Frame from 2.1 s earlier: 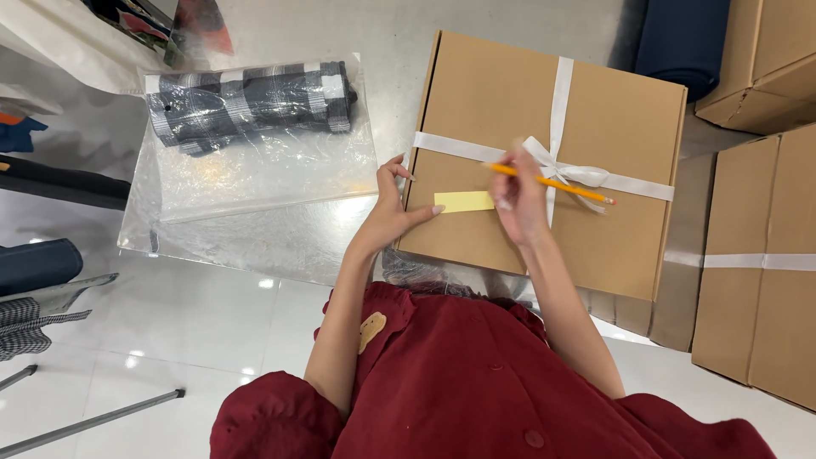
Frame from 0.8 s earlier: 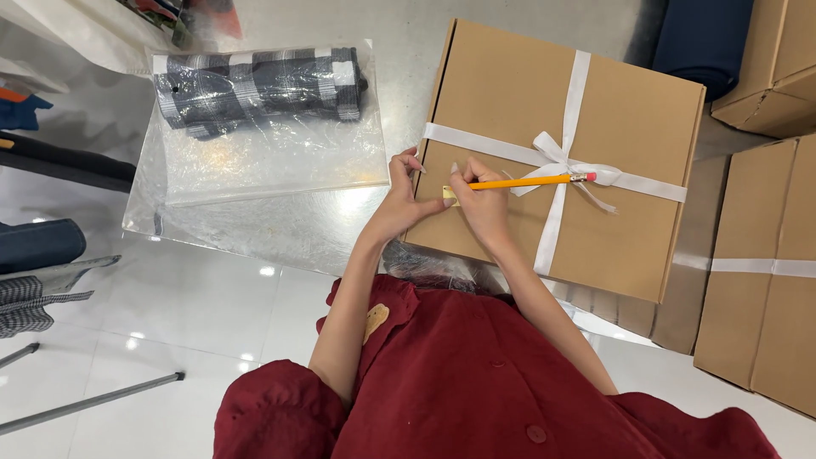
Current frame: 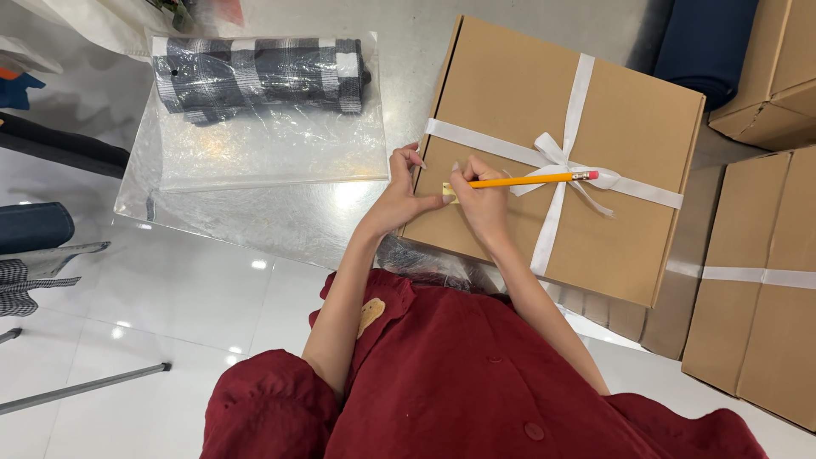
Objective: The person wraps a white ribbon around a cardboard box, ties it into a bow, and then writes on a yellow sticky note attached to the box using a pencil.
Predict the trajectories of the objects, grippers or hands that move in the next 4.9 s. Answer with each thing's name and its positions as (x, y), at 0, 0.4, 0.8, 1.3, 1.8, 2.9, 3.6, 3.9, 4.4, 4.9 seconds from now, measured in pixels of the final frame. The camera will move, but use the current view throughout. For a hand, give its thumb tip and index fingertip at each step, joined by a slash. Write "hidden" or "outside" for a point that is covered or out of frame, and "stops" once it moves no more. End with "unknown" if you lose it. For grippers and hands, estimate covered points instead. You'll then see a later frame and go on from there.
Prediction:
yellow pencil with pink eraser: (527, 180) (533, 181) (528, 181) (529, 181) (531, 181) (537, 182) (565, 191) (554, 198) (545, 178) (545, 183)
left hand: (452, 201)/(418, 165) (449, 200)/(418, 165) (449, 201)/(418, 164) (449, 201)/(417, 166) (449, 201)/(417, 165) (450, 202)/(418, 167) (460, 200)/(424, 163) (460, 201)/(426, 164) (471, 206)/(434, 165) (471, 206)/(435, 164)
right hand: (457, 172)/(467, 190) (460, 173)/(471, 191) (456, 171)/(468, 190) (458, 172)/(470, 190) (461, 175)/(473, 192) (467, 175)/(476, 191) (508, 148)/(521, 171) (470, 159)/(484, 174) (462, 165)/(476, 187) (460, 163)/(476, 183)

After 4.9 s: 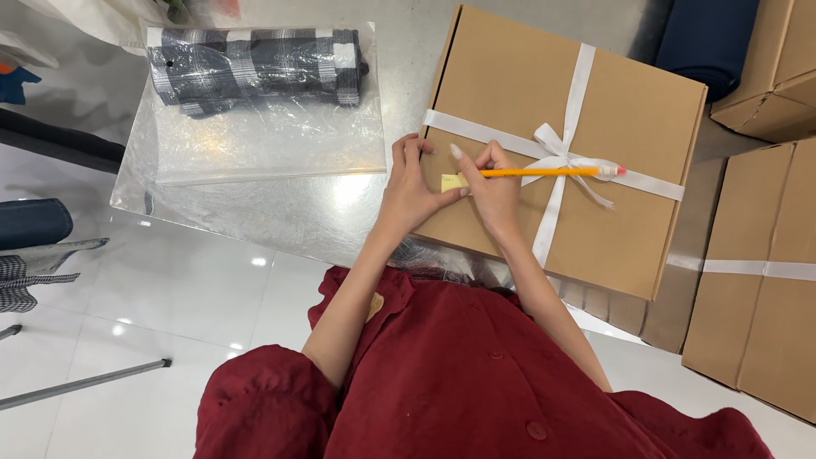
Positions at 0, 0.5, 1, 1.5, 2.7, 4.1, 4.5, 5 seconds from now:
yellow pencil with pink eraser: (543, 172) (540, 167) (539, 168) (539, 165) (538, 165) (603, 170) (597, 177) (568, 183)
right hand: (458, 152)/(474, 173) (463, 156)/(476, 179) (461, 155)/(475, 179) (465, 158)/(477, 180) (462, 157)/(474, 179) (537, 156)/(561, 173) (535, 158)/(557, 176) (466, 155)/(487, 162)

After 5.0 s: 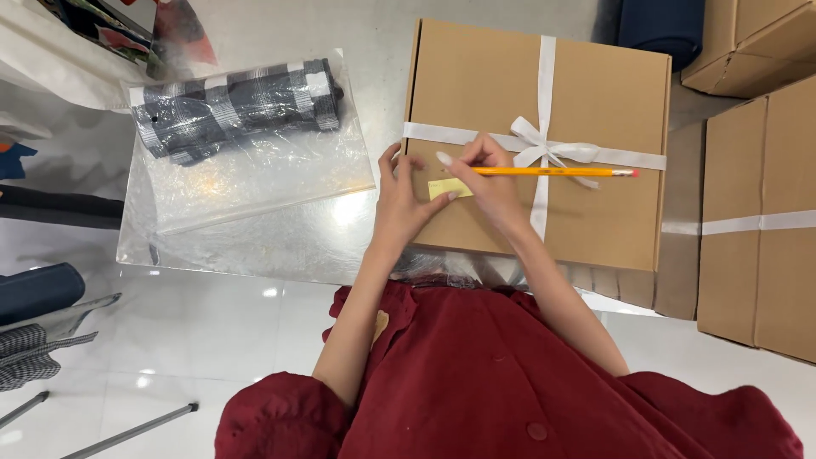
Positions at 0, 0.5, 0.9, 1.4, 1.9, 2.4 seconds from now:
yellow pencil with pink eraser: (546, 171) (533, 168) (529, 201) (522, 163) stops
right hand: (444, 159)/(466, 162) (455, 152)/(466, 177) (453, 161)/(466, 190) (444, 157)/(460, 181) stops

